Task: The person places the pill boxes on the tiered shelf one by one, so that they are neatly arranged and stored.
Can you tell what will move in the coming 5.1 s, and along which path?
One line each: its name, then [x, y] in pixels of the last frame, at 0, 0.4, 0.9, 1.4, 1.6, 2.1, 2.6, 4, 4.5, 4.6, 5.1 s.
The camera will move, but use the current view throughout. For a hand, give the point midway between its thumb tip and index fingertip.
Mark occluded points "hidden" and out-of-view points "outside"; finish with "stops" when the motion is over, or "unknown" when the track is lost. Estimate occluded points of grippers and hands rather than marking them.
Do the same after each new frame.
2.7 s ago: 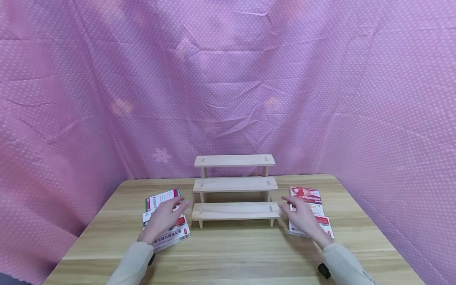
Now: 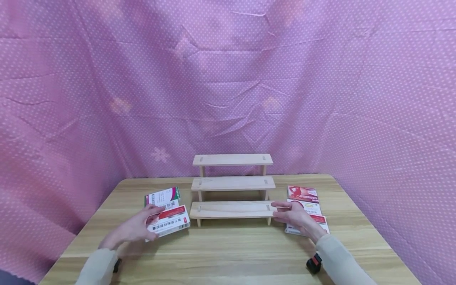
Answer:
red and white pill box: [168, 222] [166, 203] [174, 186] [190, 174] [195, 171] [209, 160] [225, 157] [250, 156] stops
left hand: [158, 223] [156, 208] [166, 191] [178, 180] [183, 176] [196, 168] [212, 164] [235, 156] stops

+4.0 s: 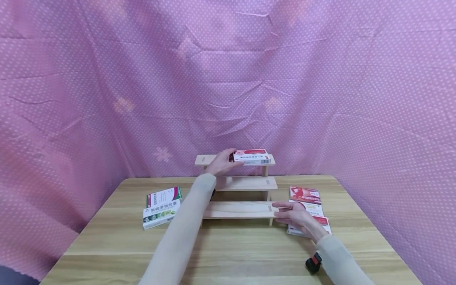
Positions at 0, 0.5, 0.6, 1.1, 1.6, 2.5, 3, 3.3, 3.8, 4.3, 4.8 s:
left hand: [237, 156] [238, 157] [239, 157] [240, 157] [239, 156] [218, 159] [203, 171] [194, 177] [183, 194] [170, 203] [161, 209]

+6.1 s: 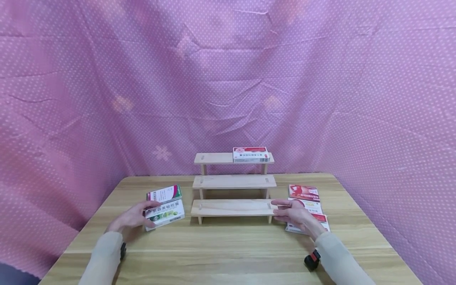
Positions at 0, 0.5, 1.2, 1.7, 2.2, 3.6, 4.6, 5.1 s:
white pill box with green plant picture: [165, 214] [166, 211] [173, 185] [179, 169] [188, 161] [212, 156] stops
left hand: [155, 215] [157, 214] [161, 190] [168, 175] [177, 168] [200, 156] stops

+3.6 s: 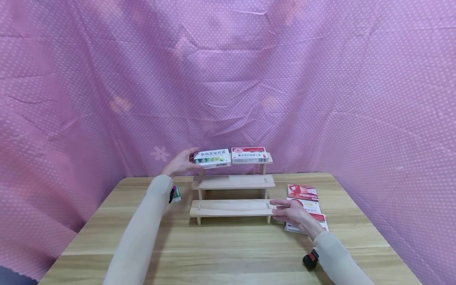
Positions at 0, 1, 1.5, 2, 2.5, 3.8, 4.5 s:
white pill box with magenta and green stripes: [175, 194] [175, 194] [175, 194] [175, 194] [175, 194] [175, 194] [171, 203]
left hand: [199, 158] [201, 158] [201, 158] [197, 156] [191, 158] [169, 190] [156, 200]

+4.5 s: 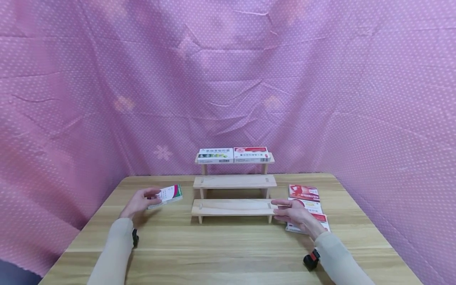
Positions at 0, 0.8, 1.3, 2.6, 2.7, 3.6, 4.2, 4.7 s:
white pill box with magenta and green stripes: [166, 195] [166, 195] [166, 196] [168, 187] [168, 185] [185, 183] [202, 182] [213, 180]
left hand: [158, 196] [157, 200] [156, 203] [155, 194] [155, 192] [170, 190] [188, 188] [200, 185]

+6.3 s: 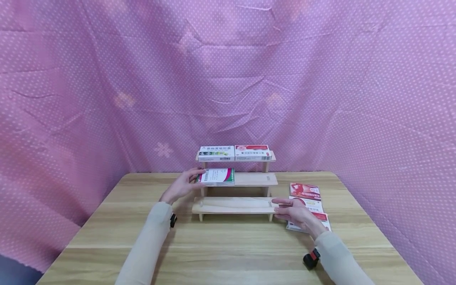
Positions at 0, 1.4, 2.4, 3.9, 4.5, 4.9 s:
red and white pill box: [311, 222] [311, 222] [311, 222] [305, 222] [305, 198] [296, 190]
left hand: [202, 177] [199, 176] [191, 197] [194, 204] stops
right hand: [271, 204] [277, 202] [309, 211] [312, 226] [314, 204] [305, 196]

